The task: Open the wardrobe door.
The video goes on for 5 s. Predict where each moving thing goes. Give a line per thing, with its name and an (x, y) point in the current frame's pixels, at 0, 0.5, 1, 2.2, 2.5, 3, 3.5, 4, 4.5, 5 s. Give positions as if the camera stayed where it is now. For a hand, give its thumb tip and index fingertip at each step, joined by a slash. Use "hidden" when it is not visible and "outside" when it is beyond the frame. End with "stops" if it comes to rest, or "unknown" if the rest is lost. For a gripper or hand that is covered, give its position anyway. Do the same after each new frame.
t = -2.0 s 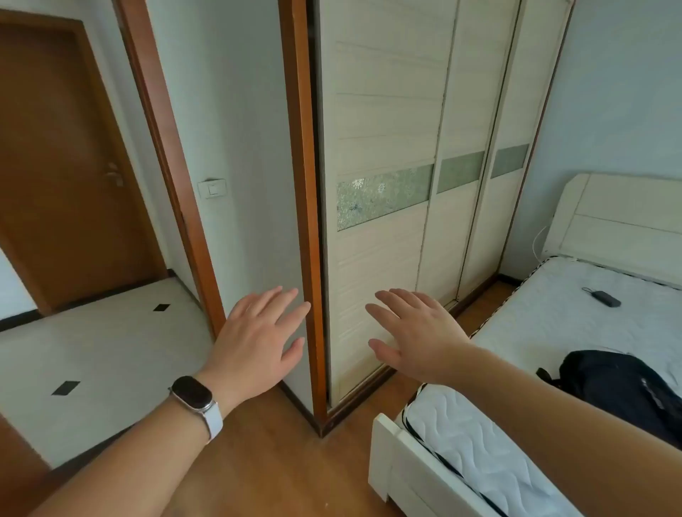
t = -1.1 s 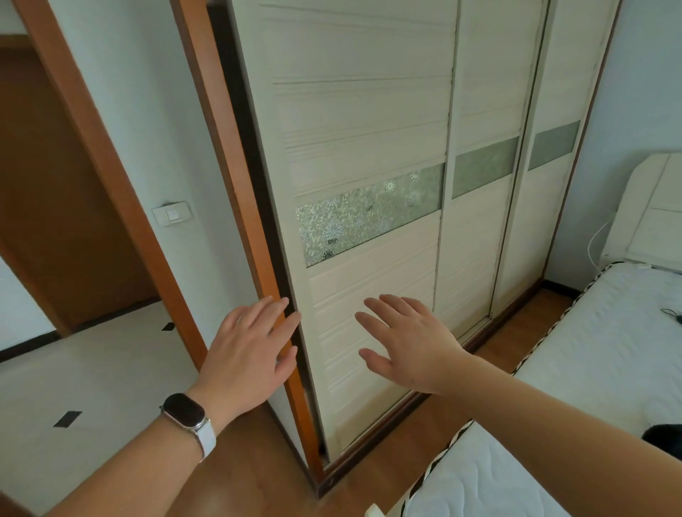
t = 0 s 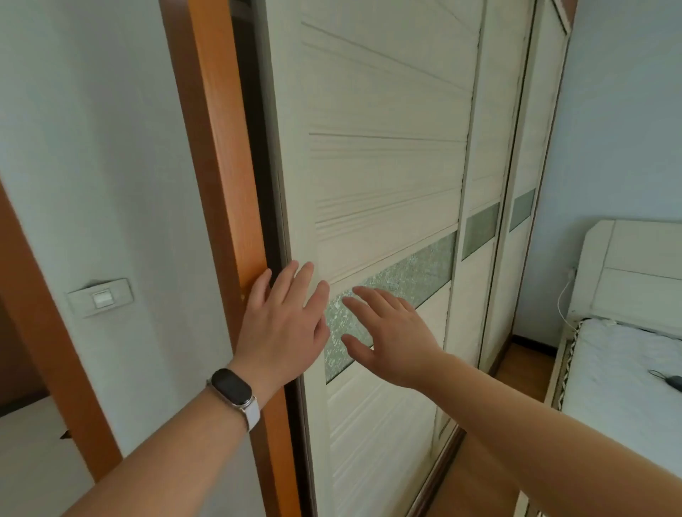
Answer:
cream sliding wardrobe door with glass strip: (389, 240) (390, 239) (382, 244) (430, 224) (436, 221) (445, 211) (455, 207) (470, 202) (479, 197) (481, 201)
left hand: (318, 317)/(317, 287) (336, 295)/(331, 267) (329, 288)/(324, 263) (404, 252)/(403, 240) (411, 246)/(413, 236) (427, 239)/(428, 231) (440, 236)/(439, 230) (456, 227)/(453, 223) (461, 225)/(459, 221) (459, 242)/(461, 233)
right hand: (345, 335)/(348, 300) (337, 291)/(344, 260) (330, 275)/(336, 241) (405, 241)/(407, 221) (411, 237)/(413, 219) (424, 231)/(428, 210) (437, 225)/(438, 212) (452, 220)/(452, 207) (457, 217)/(458, 204) (458, 236)/(459, 223)

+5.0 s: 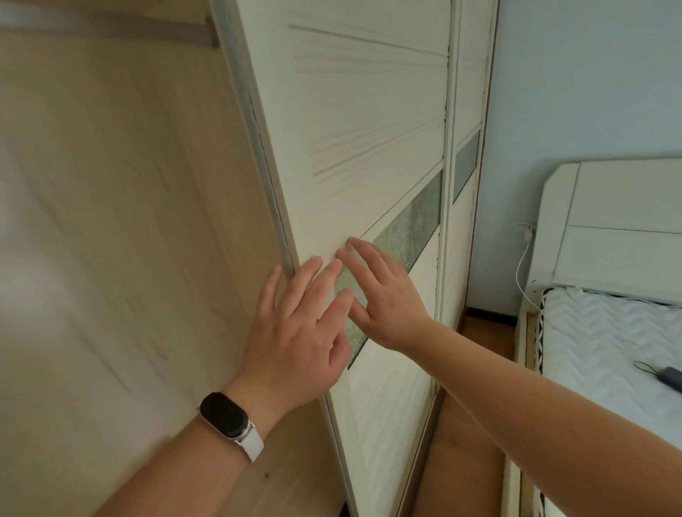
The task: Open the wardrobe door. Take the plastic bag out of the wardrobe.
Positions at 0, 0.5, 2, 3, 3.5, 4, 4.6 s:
cream sliding wardrobe door with glass strip: (378, 203) outside stops
white plastic bag with red print: (156, 484) (156, 484) (156, 484) outside outside outside outside
left hand: (334, 323)/(340, 293) (244, 482)/(247, 426) outside outside outside outside outside
right hand: (341, 288)/(343, 252) (313, 439)/(318, 389) outside outside outside outside outside

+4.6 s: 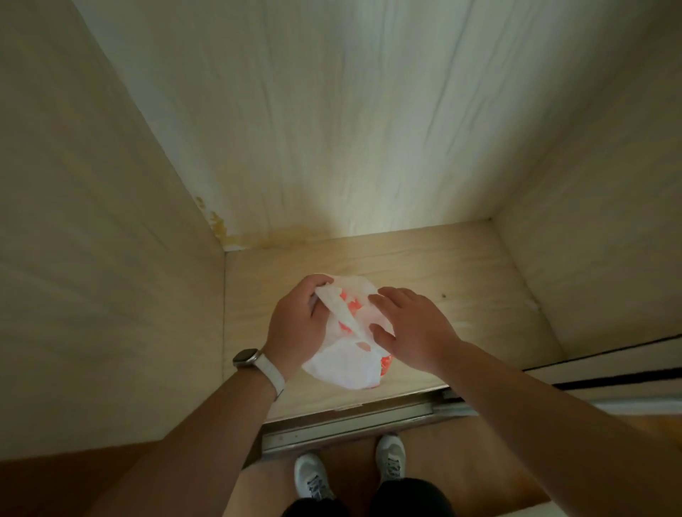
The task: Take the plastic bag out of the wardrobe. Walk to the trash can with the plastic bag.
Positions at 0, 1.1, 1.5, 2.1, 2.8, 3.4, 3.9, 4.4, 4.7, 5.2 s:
white plastic bag with red print: (350, 336) (337, 442) outside outside hidden hidden hidden hidden hidden hidden
left hand: (322, 294)/(333, 283) (258, 450)/(265, 425) outside unknown
right hand: (372, 323)/(370, 291) (350, 397)/(313, 357) outside/(252, 508) outside unknown

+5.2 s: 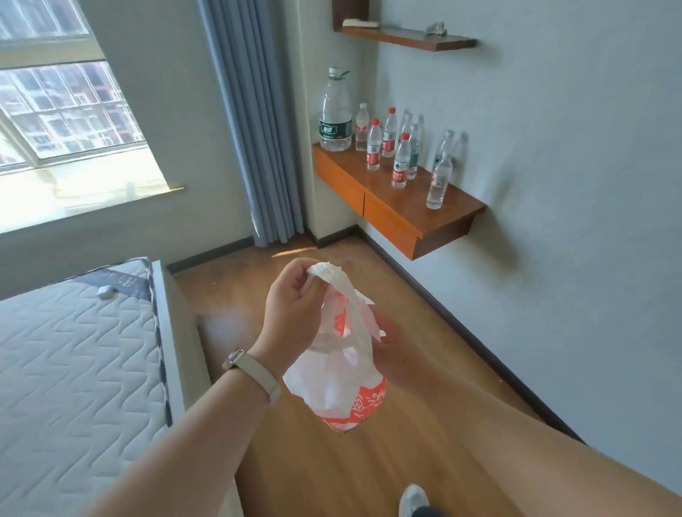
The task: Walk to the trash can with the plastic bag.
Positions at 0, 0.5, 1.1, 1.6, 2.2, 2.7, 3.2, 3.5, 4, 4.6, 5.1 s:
white plastic bag with red print: (336, 354) (285, 253) (237, 206) (170, 174) (161, 147) (165, 117) (149, 117) (114, 116) (55, 122) outside outside
left hand: (319, 270)/(330, 267) (262, 197)/(268, 195) (211, 163)/(216, 159) (144, 139)/(149, 136) (137, 116)/(141, 116) (140, 91)/(144, 91) (119, 91)/(124, 92) (86, 89)/(90, 90) (17, 97)/(22, 96) outside outside
right hand: (348, 328)/(348, 310) (292, 235)/(292, 235) (238, 193)/(240, 197) (173, 163)/(180, 169) (165, 140)/(167, 146) (165, 113)/(167, 122) (147, 110)/(147, 118) (114, 111)/(115, 120) (53, 121)/(49, 123) outside outside

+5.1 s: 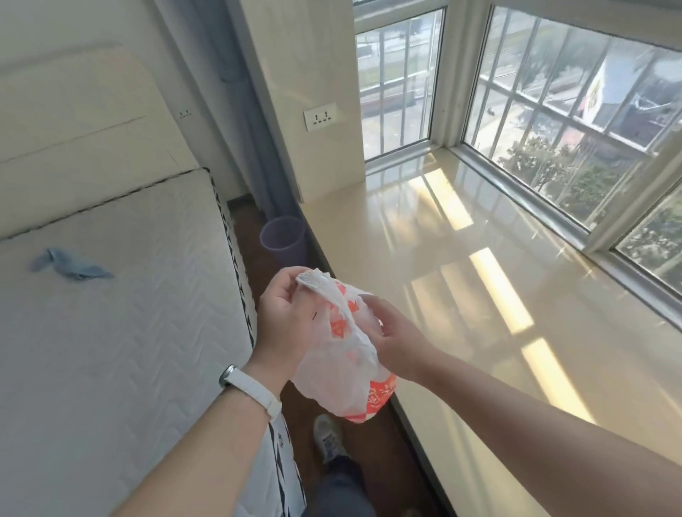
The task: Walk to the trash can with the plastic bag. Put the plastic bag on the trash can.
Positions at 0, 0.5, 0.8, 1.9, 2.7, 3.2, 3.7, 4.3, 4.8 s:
white plastic bag with red print: (341, 350) (269, 248) (232, 224) (210, 139) (199, 142) (233, 172) (262, 208) (265, 203) (274, 224)
left hand: (316, 277)/(318, 275) (248, 191)/(249, 189) (209, 169)/(212, 166) (190, 114)/(191, 107) (191, 121)/(191, 117) (229, 161)/(229, 158) (261, 197)/(260, 194) (264, 193)/(264, 190) (270, 220)/(270, 218)
right hand: (349, 323)/(346, 300) (280, 241)/(282, 219) (258, 228)/(246, 199) (218, 138)/(215, 139) (206, 141)/(217, 147) (240, 174)/(237, 171) (267, 202)/(270, 205) (273, 198)/(273, 200) (287, 222)/(285, 225)

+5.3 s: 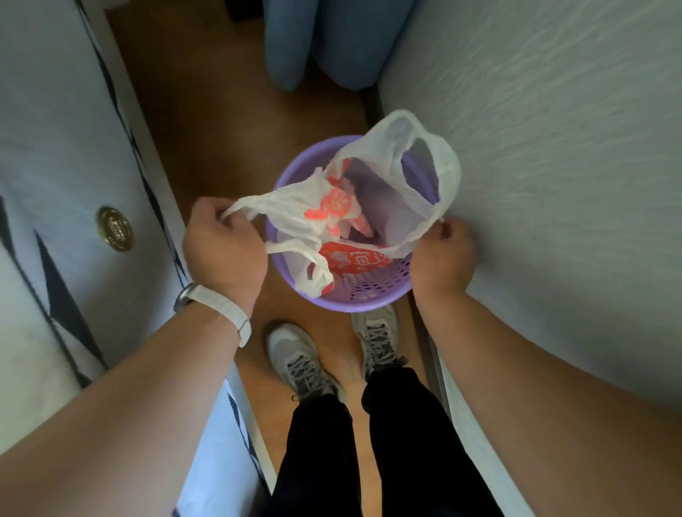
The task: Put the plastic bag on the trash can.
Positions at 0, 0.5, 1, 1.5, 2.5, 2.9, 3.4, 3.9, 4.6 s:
white plastic bag with red print: (352, 213) (350, 211) (345, 186) (339, 212) (350, 212) (347, 210) (352, 237) (357, 256) (347, 253)
left hand: (231, 209)/(235, 202) (317, 278)/(309, 237) (325, 287)/(335, 234) (282, 243)/(285, 225) (326, 289)/(333, 247) (324, 267)/(322, 248) (329, 296)/(339, 285) (322, 317)/(318, 305) (317, 299)/(302, 305)
right hand: (438, 226)/(427, 232) (432, 234)/(430, 231) (361, 236)/(350, 197) (400, 237)/(399, 231) (366, 287)/(363, 269) (386, 274)/(393, 271) (394, 293)/(401, 290) (398, 316)/(405, 309) (397, 296)/(403, 292)

